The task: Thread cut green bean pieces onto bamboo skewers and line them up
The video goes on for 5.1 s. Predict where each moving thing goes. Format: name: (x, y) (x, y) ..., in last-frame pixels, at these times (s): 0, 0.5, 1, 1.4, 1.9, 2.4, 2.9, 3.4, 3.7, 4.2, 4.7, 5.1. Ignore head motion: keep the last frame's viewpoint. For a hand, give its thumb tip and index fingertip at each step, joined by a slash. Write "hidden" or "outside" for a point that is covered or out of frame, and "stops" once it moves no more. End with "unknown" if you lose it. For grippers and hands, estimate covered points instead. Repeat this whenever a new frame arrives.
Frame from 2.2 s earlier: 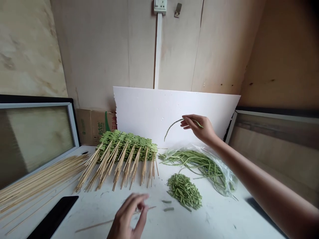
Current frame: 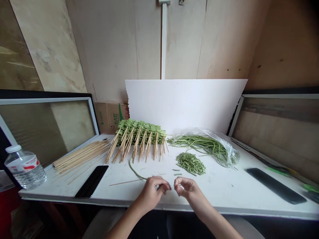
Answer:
long green bean: (143, 179) (142, 178) (143, 179) (142, 179) (141, 177) (143, 178) (139, 180) (139, 179) (141, 182) (137, 186) (139, 184) (132, 175)
left hand: (170, 184)/(171, 191) (165, 179)/(170, 176) (168, 183)/(168, 184) (167, 183)/(167, 185) (166, 183)/(166, 183) (165, 184)/(170, 186) (164, 178)/(168, 177) (165, 180)/(166, 180) (166, 183)/(167, 184) (162, 184)/(168, 186) (161, 187)/(168, 196) (155, 172)/(161, 175)
right hand: (174, 183)/(175, 188) (182, 174)/(180, 174) (185, 172)/(177, 164) (185, 173)/(172, 162) (172, 181)/(169, 175) (170, 184)/(169, 186) (177, 172)/(177, 175) (183, 168)/(179, 169) (169, 185)/(167, 182) (168, 183)/(169, 186) (175, 187)/(170, 191) (179, 173)/(179, 174)

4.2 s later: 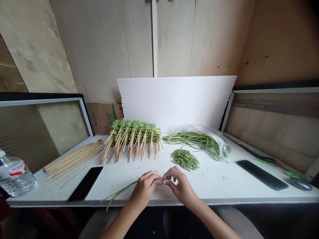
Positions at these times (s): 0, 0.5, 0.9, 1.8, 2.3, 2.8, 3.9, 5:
long green bean: (132, 185) (134, 182) (126, 174) (125, 162) (135, 164) (138, 165) (137, 181) (142, 180)
bamboo skewer: (131, 186) (131, 186) (131, 186) (138, 178) (135, 171) stops
left hand: (157, 181)/(163, 182) (156, 184)/(163, 192) (149, 170)/(155, 172) (127, 162)/(136, 156) (139, 165)/(147, 160) (142, 166)/(148, 162) (158, 178)/(164, 184) (162, 178)/(162, 176)
right hand: (162, 180)/(163, 182) (169, 183)/(164, 187) (173, 170)/(174, 170) (150, 171)/(152, 174) (158, 163)/(158, 167) (172, 177)/(172, 180) (165, 176)/(164, 182) (163, 177)/(162, 177)

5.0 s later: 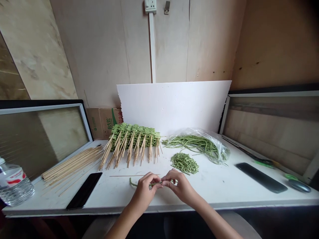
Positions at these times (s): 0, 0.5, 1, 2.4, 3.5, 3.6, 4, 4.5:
long green bean: (142, 185) (140, 183) (139, 183) (137, 182) (150, 185) (150, 186) (153, 184) (157, 183)
left hand: (162, 183)/(161, 180) (161, 184)/(163, 189) (157, 180)/(164, 178) (155, 181)/(158, 188) (158, 185)/(163, 186) (157, 187)/(164, 190) (158, 182)/(163, 184) (157, 183)/(162, 176)
right hand: (163, 182)/(161, 182) (163, 183)/(164, 186) (171, 176)/(172, 178) (167, 182)/(168, 186) (163, 185)/(164, 185) (163, 185)/(164, 187) (167, 178)/(168, 179) (172, 173)/(172, 174)

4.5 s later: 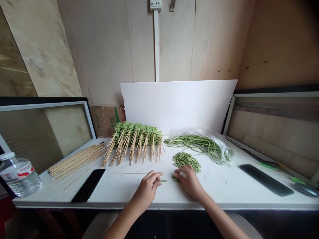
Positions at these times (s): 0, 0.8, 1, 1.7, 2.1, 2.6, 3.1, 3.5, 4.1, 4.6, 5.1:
bamboo skewer: (137, 173) (137, 173) (137, 173) (137, 173) (137, 173) (137, 173) (137, 173) (137, 173) (138, 173) (145, 165) (165, 163)
cut green bean piece: hidden hidden hidden hidden hidden hidden hidden hidden (176, 166) (186, 160) (191, 153)
left hand: (159, 181)/(164, 175) (161, 184)/(165, 186) (160, 186)/(165, 193) (161, 182)/(166, 181) (163, 181)/(165, 176) (165, 183)/(166, 191) (159, 173)/(161, 180) (161, 176)/(163, 178) (129, 172)/(131, 170) (129, 169)/(133, 171) (145, 169)/(145, 172)
right hand: (174, 172)/(174, 172) (166, 182)/(165, 185) (165, 184)/(166, 189) (175, 172)/(174, 173) (165, 183)/(164, 179) (167, 181)/(166, 187) (176, 172)/(175, 175) (162, 184)/(161, 181) (176, 167)/(175, 168) (186, 159)/(184, 158) (193, 154)/(190, 155)

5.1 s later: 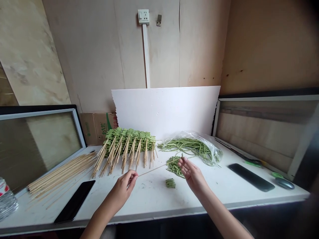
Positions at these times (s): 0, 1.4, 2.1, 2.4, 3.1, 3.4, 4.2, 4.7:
bamboo skewer: (157, 169) (158, 171) (161, 171) (161, 171) (162, 173) (163, 175) (158, 167) (159, 168)
cut green bean piece: (182, 157) (181, 159) (185, 158) (183, 159) (178, 164) (168, 171) (161, 166) (162, 167)
left hand: (137, 177)/(137, 180) (140, 181)/(140, 185) (140, 182)/(143, 185) (140, 181)/(142, 186) (146, 184)/(148, 189) (146, 185)/(149, 192) (141, 179)/(144, 186) (141, 180)/(144, 186)
right hand: (184, 158)/(181, 159) (183, 160)/(179, 161) (186, 158)/(182, 159) (185, 160)/(181, 161) (179, 163)/(176, 164) (171, 170)/(168, 172) (173, 177)/(168, 176) (172, 174)/(170, 173)

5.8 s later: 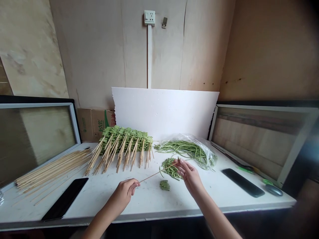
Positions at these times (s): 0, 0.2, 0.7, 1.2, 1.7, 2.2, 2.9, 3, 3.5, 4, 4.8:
cut green bean piece: (178, 161) (178, 160) (179, 160) (179, 161) (178, 162) (180, 161) (165, 170) (164, 168) (159, 166) (159, 167) (162, 171)
cut green bean piece: hidden hidden hidden hidden hidden hidden hidden hidden (164, 182) (165, 179) (180, 161)
right hand: (180, 160)/(178, 159) (180, 161)/(178, 159) (180, 162)/(179, 159) (180, 161)/(179, 159) (180, 161)/(178, 159) (182, 160)/(179, 160) (166, 171)/(164, 171) (170, 169)/(166, 169) (164, 185)/(164, 184) (166, 179)/(166, 179) (181, 162)/(177, 162)

